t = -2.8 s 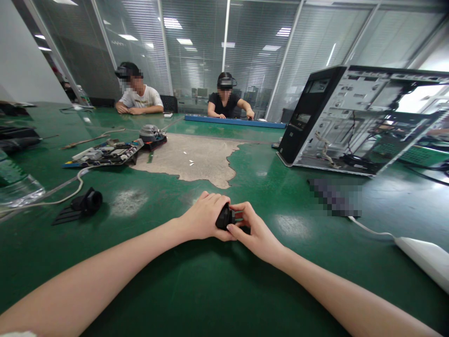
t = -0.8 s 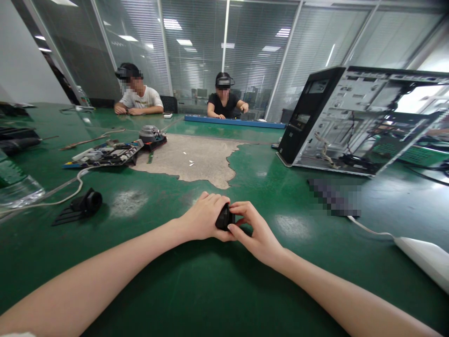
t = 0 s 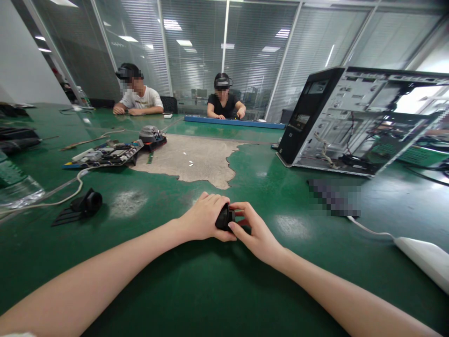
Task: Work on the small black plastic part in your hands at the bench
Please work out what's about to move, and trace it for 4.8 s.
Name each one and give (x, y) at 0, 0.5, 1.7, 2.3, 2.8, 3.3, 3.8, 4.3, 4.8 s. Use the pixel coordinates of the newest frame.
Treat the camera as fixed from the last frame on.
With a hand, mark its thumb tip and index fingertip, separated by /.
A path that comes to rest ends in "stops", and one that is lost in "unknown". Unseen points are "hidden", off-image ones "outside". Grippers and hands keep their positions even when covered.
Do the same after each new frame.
left hand: (234, 239)/(230, 209) (234, 239)/(230, 209) (234, 243)/(230, 207) (234, 249)/(228, 211) (237, 248)/(229, 210) (236, 245)/(230, 208) stops
right hand: (232, 225)/(229, 211) (232, 223)/(230, 212) (251, 254)/(242, 233) (229, 230)/(233, 213) (228, 229)/(229, 216) (230, 221)/(230, 216) (230, 229)/(228, 217) (229, 229)/(229, 218) (230, 223)/(229, 216)

